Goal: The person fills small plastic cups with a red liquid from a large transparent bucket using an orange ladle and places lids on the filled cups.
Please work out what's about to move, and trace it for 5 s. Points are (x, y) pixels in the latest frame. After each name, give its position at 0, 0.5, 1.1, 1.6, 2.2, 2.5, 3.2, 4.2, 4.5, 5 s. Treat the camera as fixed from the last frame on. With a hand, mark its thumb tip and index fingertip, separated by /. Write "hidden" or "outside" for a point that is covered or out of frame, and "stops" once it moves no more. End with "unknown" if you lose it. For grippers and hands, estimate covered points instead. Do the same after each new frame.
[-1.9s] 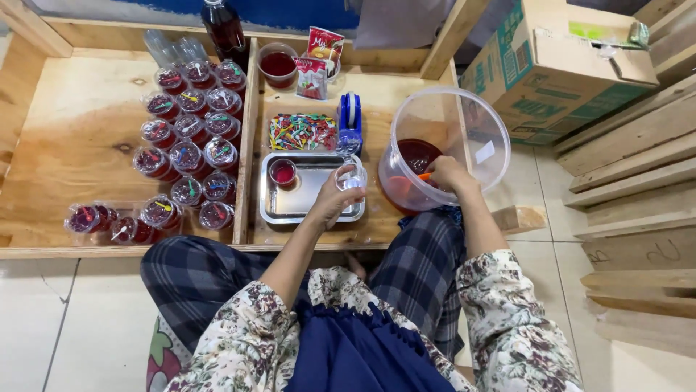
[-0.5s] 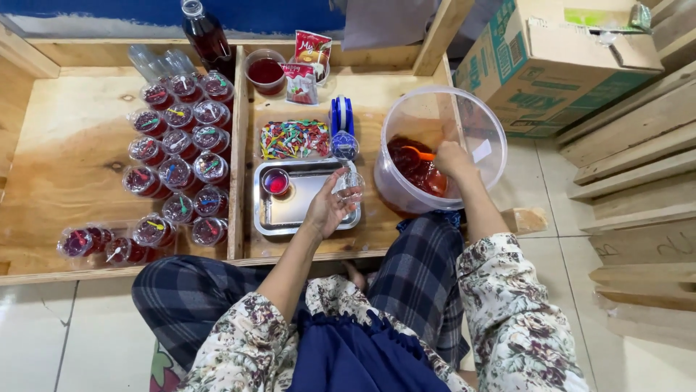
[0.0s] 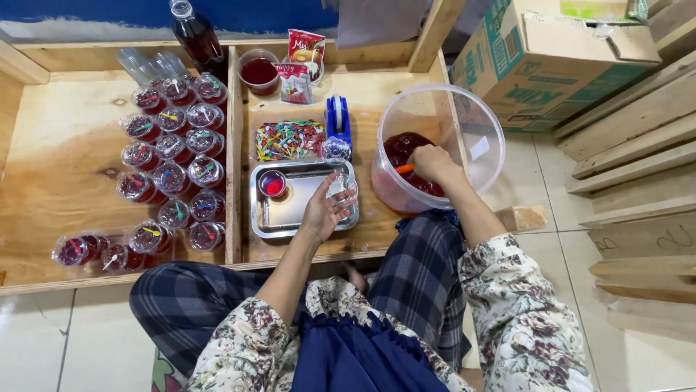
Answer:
orange ladle: (406, 169) (435, 149) (408, 175) (427, 149) (405, 148) (425, 144) (434, 181) (405, 161) (411, 139) (432, 164)
small clear plastic cup with hinged lid: (340, 189) (338, 196) (338, 196) (337, 197) (337, 198) (335, 197) (336, 199) (337, 201) (337, 202) (328, 207)
left hand: (325, 179)/(336, 173) (323, 181)/(333, 174) (323, 183)/(333, 177) (323, 184)/(332, 178) (323, 185)/(332, 179) (320, 184)/(330, 178) (321, 186)/(330, 180) (323, 188)/(333, 183) (323, 189)/(333, 184) (315, 195)/(323, 190)
right hand: (419, 165)/(412, 167) (448, 135)/(449, 140) (406, 165)/(414, 170) (435, 149)/(438, 149) (422, 150)/(414, 147) (440, 142)/(437, 145) (445, 168)/(444, 172) (419, 156)/(410, 158) (427, 135)/(422, 138) (443, 164)/(442, 166)

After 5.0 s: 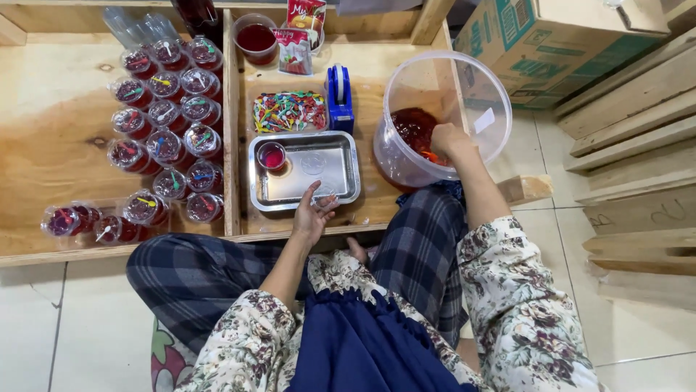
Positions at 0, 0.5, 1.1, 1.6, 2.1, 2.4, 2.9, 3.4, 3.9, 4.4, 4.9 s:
orange ladle: (431, 156) (408, 152) (407, 138) (427, 124) (438, 149) (423, 129) (438, 111) (418, 108) (429, 98) (419, 105) (428, 113)
small clear plastic cup with hinged lid: (323, 199) (322, 199) (326, 199) (325, 203) (324, 200) (326, 198) (331, 191) (377, 136) stops
left hand: (310, 187)/(318, 181) (308, 189)/(316, 181) (312, 189)/(319, 181) (311, 193)/(318, 186) (309, 191)/(317, 183) (312, 189)/(320, 181) (314, 182)/(323, 175) (359, 125)/(369, 120) stops
right hand: (442, 156)/(441, 157) (416, 149)/(414, 146) (415, 133)/(416, 129) (439, 124)/(437, 122) (436, 146)/(442, 143) (423, 119)/(429, 132) (436, 96)/(440, 106) (416, 100)/(423, 117) (430, 91)/(433, 91) (424, 96)/(425, 105) (428, 95)/(437, 99)

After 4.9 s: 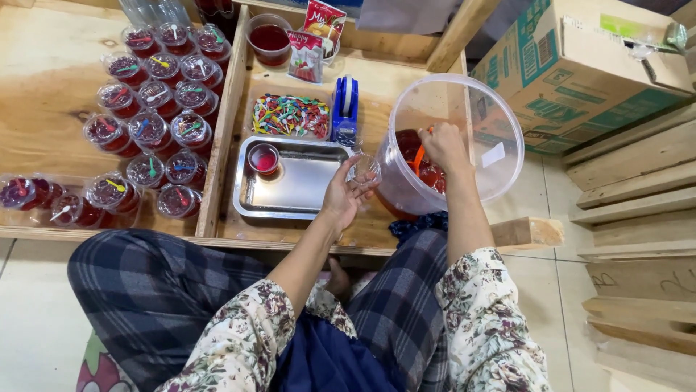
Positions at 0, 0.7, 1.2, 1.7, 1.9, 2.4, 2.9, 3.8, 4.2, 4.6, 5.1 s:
orange ladle: (420, 155) (434, 151) (414, 147) (415, 138) (424, 138) (415, 147) (424, 138) (425, 142) (414, 143) (414, 146) (430, 149)
right hand: (421, 137)/(430, 142) (441, 132)/(447, 139) (421, 135)/(421, 146) (426, 128)/(428, 133) (433, 129)/(436, 130) (422, 136)/(423, 147) (430, 126)/(432, 129) (432, 125)/(437, 130) (420, 131)/(423, 141) (417, 133)/(420, 145) (435, 129)/(439, 133)

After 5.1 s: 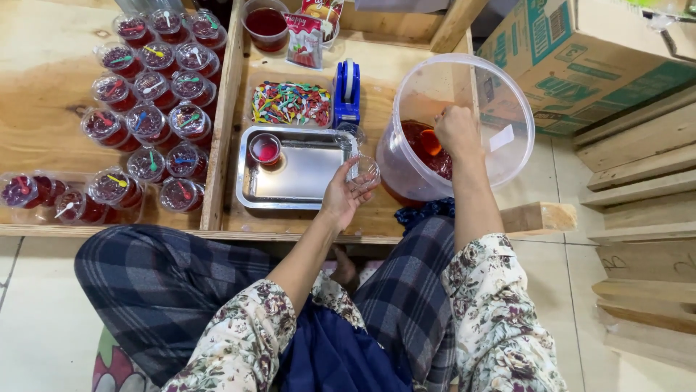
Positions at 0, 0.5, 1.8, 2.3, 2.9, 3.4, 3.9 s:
orange ladle: (434, 138) (419, 137) (419, 130) (436, 123) (425, 139) (429, 123) (435, 129)
right hand: (439, 117)/(443, 121) (424, 123)/(426, 138) (428, 120)/(427, 127) (440, 118)/(440, 116) (427, 123)/(432, 137) (432, 116)/(435, 121) (448, 118)/(446, 123)

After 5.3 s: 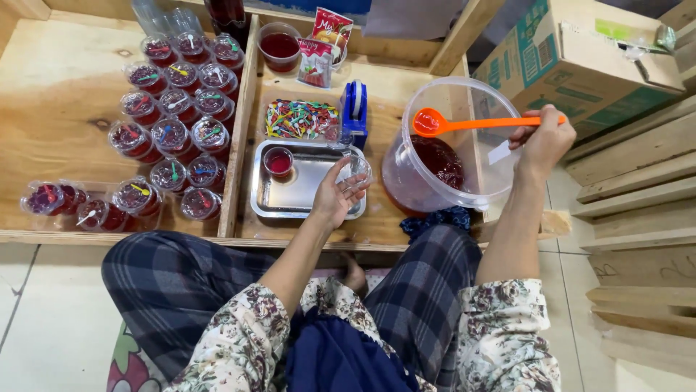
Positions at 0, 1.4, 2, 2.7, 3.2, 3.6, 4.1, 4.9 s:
orange ladle: (484, 123) (367, 184) (344, 185) (388, 183) (453, 151) (418, 151) (437, 162) (427, 138)
small clear plastic cup with hinged lid: (355, 174) (328, 189) (321, 197) stops
left hand: (339, 167)/(349, 158) (316, 181)/(321, 176) (310, 186)/(314, 180) stops
right hand: (553, 107)/(532, 113) (406, 178)/(393, 184) (370, 200)/(366, 196) (450, 182)/(431, 184) (476, 152)/(474, 150) (427, 146)/(424, 148) (436, 140)/(445, 146) (434, 130)/(433, 134)

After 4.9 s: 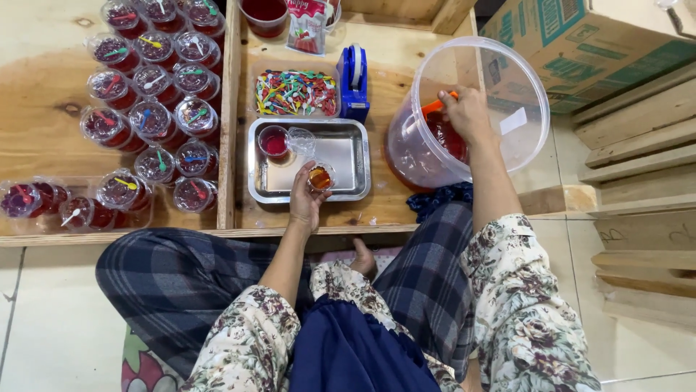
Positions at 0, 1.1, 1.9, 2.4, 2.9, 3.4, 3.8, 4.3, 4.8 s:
orange ladle: (433, 106) (432, 109) (443, 132) (427, 116) (435, 107) (431, 106) (436, 127) (445, 115) (483, 106)
small clear plastic cup with hinged lid: (319, 177) (318, 178) (316, 176) (333, 171) (385, 142) (389, 142) (385, 143) (373, 148) (369, 152)
left hand: (305, 170)/(311, 160) (303, 170)/(309, 160) (301, 169)/(307, 160) (318, 161)/(325, 151) (369, 128)/(378, 120) (375, 127)/(382, 119) (370, 128)/(377, 120) (357, 137)/(365, 129) (352, 141)/(361, 134)
right hand: (441, 96)/(439, 100) (440, 96)/(440, 99) (453, 98)/(458, 106) (437, 98)/(437, 113) (447, 91)/(447, 101) (440, 93)/(439, 94) (447, 93)/(450, 99) (466, 88)/(463, 101) (538, 87)/(525, 91)

